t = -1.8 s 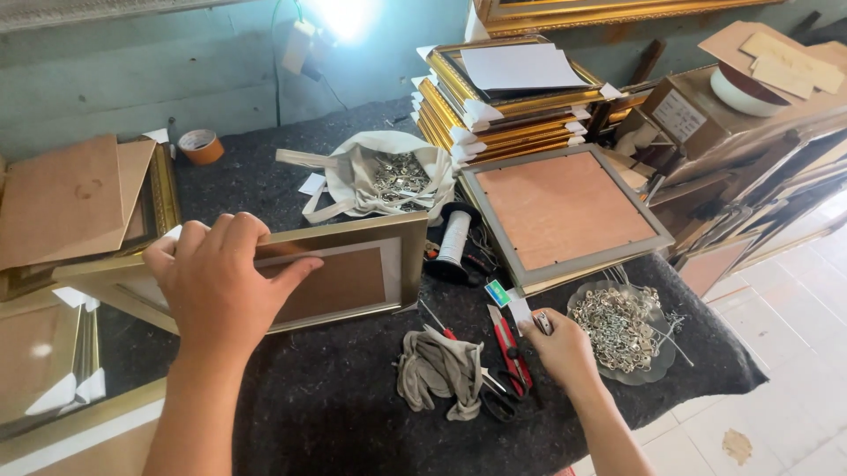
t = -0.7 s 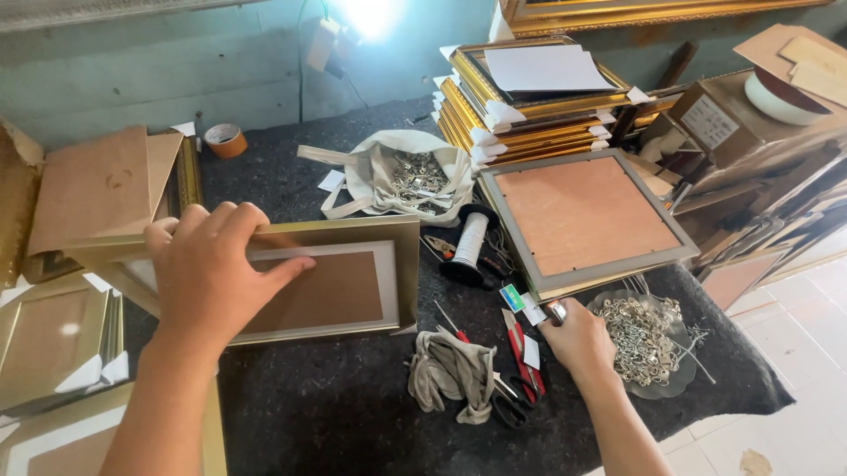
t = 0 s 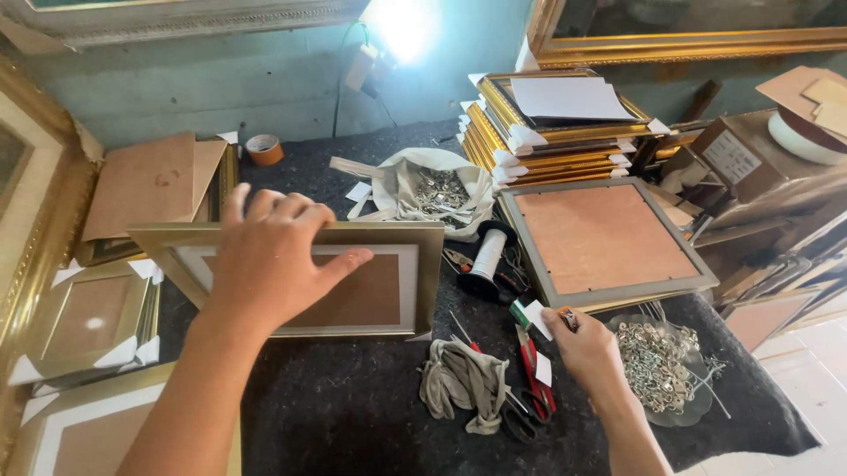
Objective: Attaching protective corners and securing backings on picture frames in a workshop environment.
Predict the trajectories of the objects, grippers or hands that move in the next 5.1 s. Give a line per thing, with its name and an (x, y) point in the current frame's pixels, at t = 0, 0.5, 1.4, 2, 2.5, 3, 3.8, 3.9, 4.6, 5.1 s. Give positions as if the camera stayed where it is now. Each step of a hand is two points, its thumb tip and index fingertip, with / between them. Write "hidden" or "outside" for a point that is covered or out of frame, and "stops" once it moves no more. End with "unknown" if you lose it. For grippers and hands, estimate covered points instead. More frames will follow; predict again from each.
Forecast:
gold picture frame with white mat and hanging cord: (298, 280) (296, 289) (293, 271) (268, 248) (282, 255) (291, 267) (307, 285) (305, 285) (293, 278) (297, 274)
orange and metal stapler: (569, 320) (511, 285) (471, 218) (349, 173) (359, 147) (512, 258) (530, 285) (504, 280) (476, 255) (451, 288)
small white paper corner piece: (537, 317) (471, 262) (499, 339) stops
small white paper corner piece: (359, 192) (359, 192) (359, 192) (359, 192) (347, 177) (482, 269) (474, 252) (452, 243) (428, 237) (433, 227)
left hand: (374, 254)/(331, 227) (443, 273)/(409, 255) (435, 259)/(404, 242) (406, 214)/(400, 239) (433, 219)/(400, 246) (452, 261)/(403, 249) (422, 206)/(423, 239) (425, 210)/(427, 228) (417, 254)/(425, 226) (434, 232)/(420, 216)
right hand: (547, 311)/(572, 344) (486, 271)/(474, 276) (460, 218)/(458, 211) (352, 178)/(355, 177) (337, 152)/(351, 164) (488, 266)/(490, 264) (491, 283)/(486, 274) (465, 278)/(471, 263) (425, 260)/(442, 257) (434, 283)/(445, 243)

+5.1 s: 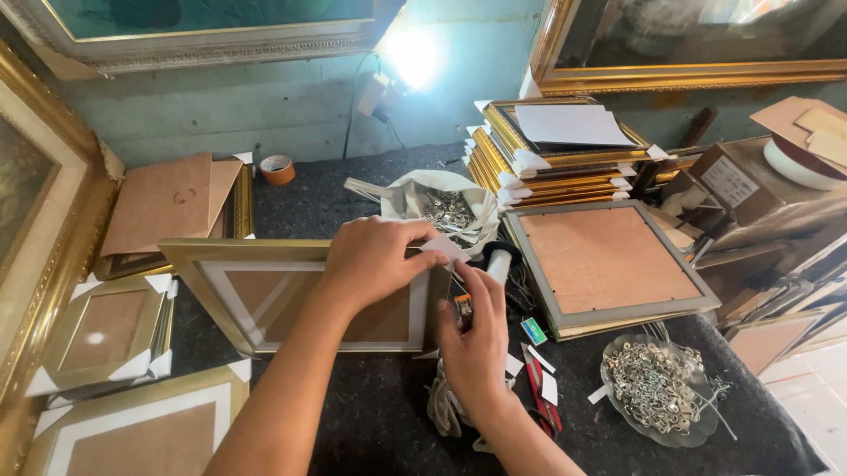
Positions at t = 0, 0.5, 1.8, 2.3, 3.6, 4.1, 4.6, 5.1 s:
gold picture frame with white mat and hanging cord: (318, 295) (307, 303) (293, 413) (295, 413) (301, 331) (310, 315) (317, 312) (317, 319)
orange and metal stapler: (463, 309) (465, 299) (470, 425) (468, 428) (494, 312) (499, 291) (487, 302) (487, 296)
small white paper corner piece: (445, 250) (442, 259) (441, 449) (442, 451) (448, 306) (446, 283) (443, 277) (442, 291)
left hand: (448, 256)/(434, 240) (450, 271)/(433, 254) (436, 453)/(443, 430) (434, 450)/(440, 430) (445, 315)/(423, 320) (443, 280)/(427, 282) (441, 273)/(433, 266) (443, 285)/(437, 270)
right hand: (447, 304)/(458, 267) (449, 292)/(452, 266) (464, 451)/(445, 396) (464, 450)/(443, 403) (474, 308)/(463, 296) (457, 272)/(459, 272) (459, 262)/(462, 270) (453, 283)/(449, 271)

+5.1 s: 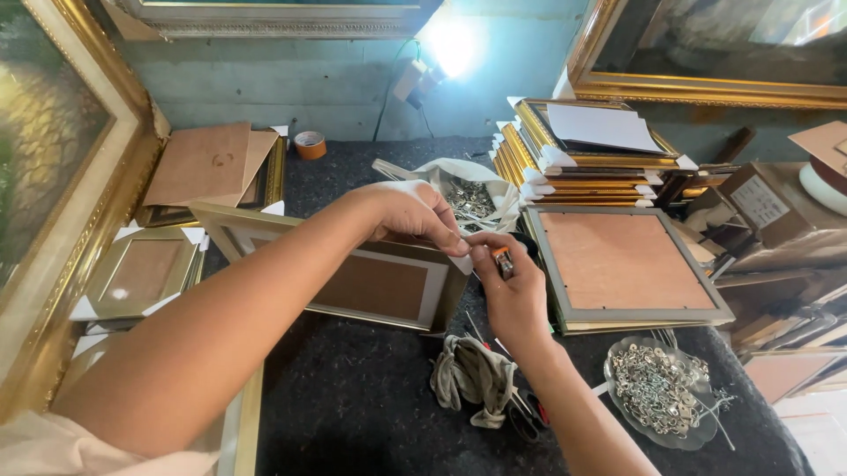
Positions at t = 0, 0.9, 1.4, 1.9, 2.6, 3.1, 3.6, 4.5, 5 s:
gold picture frame with white mat and hanging cord: (344, 271) (320, 327) (317, 345) (316, 337) (314, 310) (382, 272) (387, 217) (360, 251) (357, 242)
orange and metal stapler: (504, 266) (508, 364) (471, 364) (460, 377) (484, 336) (563, 272) (546, 313) (552, 246) (524, 229)
small white paper corner piece: (510, 341) (510, 341) (510, 341) (510, 341) (510, 341) (510, 341) (510, 341) (521, 208) (477, 200)
small white paper corner piece: (462, 260) (457, 362) (451, 393) (453, 391) (455, 326) (540, 263) (206, 232) (230, 204) (233, 192)
left hand: (463, 253)/(459, 241) (452, 368)/(444, 355) (447, 405)/(439, 387) (447, 398)/(441, 381) (384, 345)/(392, 329) (316, 255)/(240, 210) (393, 160)/(345, 170) (463, 240)/(466, 193) (475, 231)/(466, 197)
right hand: (474, 250)/(471, 240) (490, 326)/(481, 310) (460, 396)/(459, 356) (452, 399)/(439, 363) (464, 335)/(450, 322) (547, 271)/(539, 255) (526, 317)/(521, 309) (519, 229)/(537, 205) (496, 214)/(504, 213)

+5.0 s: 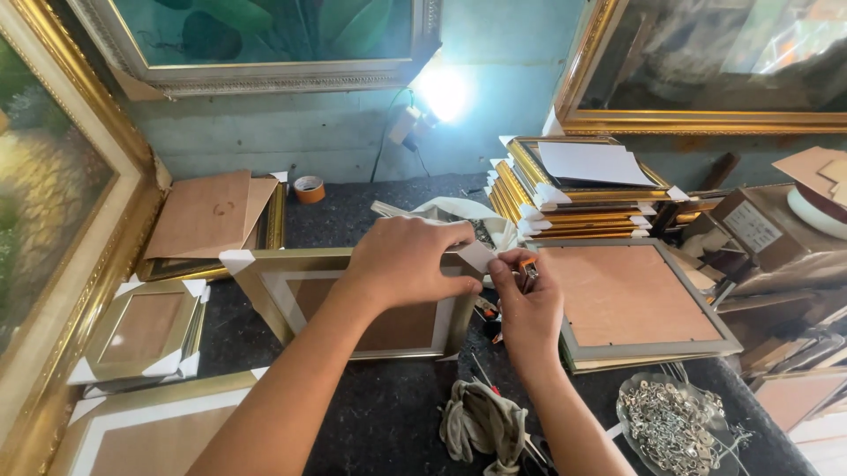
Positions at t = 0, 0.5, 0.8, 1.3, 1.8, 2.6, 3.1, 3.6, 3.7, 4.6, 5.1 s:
gold picture frame with white mat and hanging cord: (360, 301) (365, 294) (365, 294) (365, 293) (363, 295) (352, 387) (361, 446) (364, 447) (362, 447) (317, 392) (337, 314)
orange and metal stapler: (525, 278) (526, 289) (486, 301) (485, 300) (500, 287) (535, 409) (529, 448) (524, 463) (522, 461) (551, 457) (527, 323)
small white paper corner piece: (478, 255) (481, 244) (478, 238) (478, 238) (474, 245) (499, 379) outside outside outside (468, 432) (477, 310)
small white paper corner piece: (237, 260) (243, 248) (242, 246) (243, 245) (240, 251) (205, 402) outside outside outside (165, 395) (205, 273)
left hand: (477, 286)/(467, 250) (483, 249)/(447, 252) (484, 249)/(446, 248) (479, 248)/(454, 239) (471, 254)/(456, 247) (502, 398)/(502, 364) outside/(502, 468) outside/(499, 469) outside/(498, 469) (462, 431)/(453, 420) (473, 313)/(455, 313)
right hand: (497, 263)/(504, 261) (498, 267)/(512, 259) (475, 293)/(497, 250) (470, 292)/(500, 247) (483, 272)/(485, 252) (518, 345)/(500, 337) outside/(503, 421) outside/(496, 428) outside/(497, 433) (538, 401)/(546, 413) (497, 321)/(482, 305)

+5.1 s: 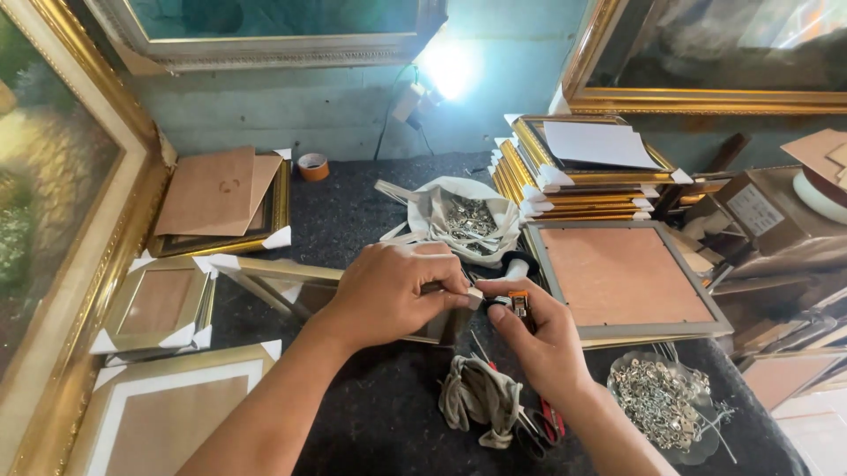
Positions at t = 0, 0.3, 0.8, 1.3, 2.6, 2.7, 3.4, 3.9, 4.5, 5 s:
gold picture frame with white mat and hanging cord: (344, 299) (382, 279) (412, 272) (422, 275) (358, 305) (349, 320) (348, 357) (344, 346) stops
orange and metal stapler: (520, 309) (509, 265) (500, 259) (489, 237) (530, 326) (520, 328) (474, 343) (468, 361) (466, 365) (503, 340)
small white paper corner piece: (474, 297) (482, 264) (485, 241) (491, 239) (478, 310) (470, 335) (467, 382) (464, 374) (462, 365) (467, 372)
small white paper corner piece: (222, 262) (259, 220) (290, 202) (303, 199) (235, 275) (221, 304) (216, 349) (219, 337) (225, 326) (227, 331)
left hand: (470, 300)/(453, 299) (484, 258)/(470, 258) (486, 235)/(477, 231) (494, 231)/(483, 225) (476, 311)/(472, 291) (467, 338)/(464, 333) (461, 386)/(460, 377) (458, 376)/(456, 366) (460, 365)/(454, 363) (471, 375)/(463, 367)
right hand: (493, 307)/(480, 290) (490, 256)/(486, 252) (501, 230)/(491, 236) (505, 234)/(501, 232) (503, 272)/(483, 275) (498, 272)/(477, 307) (489, 363)/(475, 347) (467, 377)/(442, 334) (472, 379)/(450, 340) (500, 344)/(484, 318)

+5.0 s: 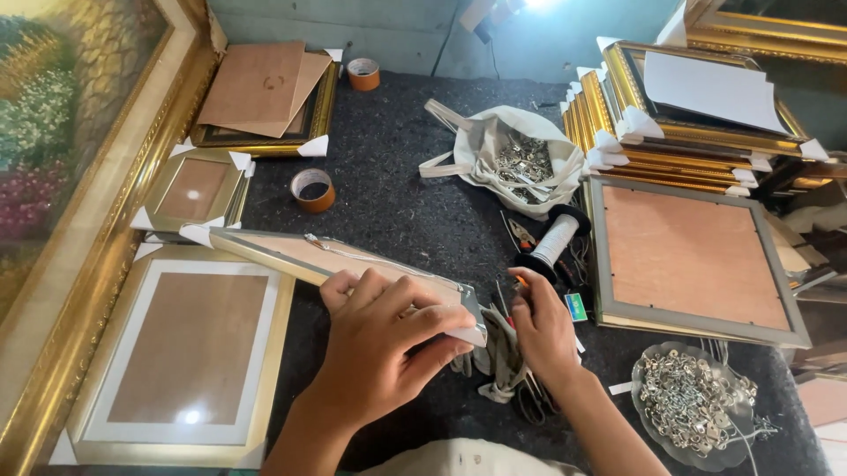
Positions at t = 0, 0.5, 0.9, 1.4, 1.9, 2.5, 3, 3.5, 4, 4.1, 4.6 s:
gold picture frame with white mat and hanging cord: (337, 271) (334, 269) (349, 250) (330, 306) (251, 375) (179, 381) (178, 363) (178, 359) stops
orange and metal stapler: (529, 297) (555, 331) (552, 340) stops
small white paper corner piece: (468, 335) (471, 321) (476, 287) (431, 350) outside (272, 471) (259, 460) stops
small white paper corner piece: (196, 234) (196, 225) (206, 205) (166, 281) outside outside (33, 461) (40, 462) stops
left hand: (471, 339)/(465, 327) (471, 337)/(472, 318) (458, 333)/(451, 289) (320, 321)/(277, 300) outside/(156, 469) outside (128, 465)/outside (145, 468)/outside (288, 388)/(268, 381) (336, 372)/(320, 334) (398, 342)/(385, 306)
right hand: (522, 304)/(510, 272) (497, 320)/(504, 283) (447, 298)/(437, 278) (427, 328)/(404, 321) (387, 341)/(362, 330) (248, 365)/(237, 351) (230, 352)/(240, 324) (242, 364)/(256, 326) (416, 342)/(415, 314) (451, 342)/(451, 317) (487, 339)/(478, 316)

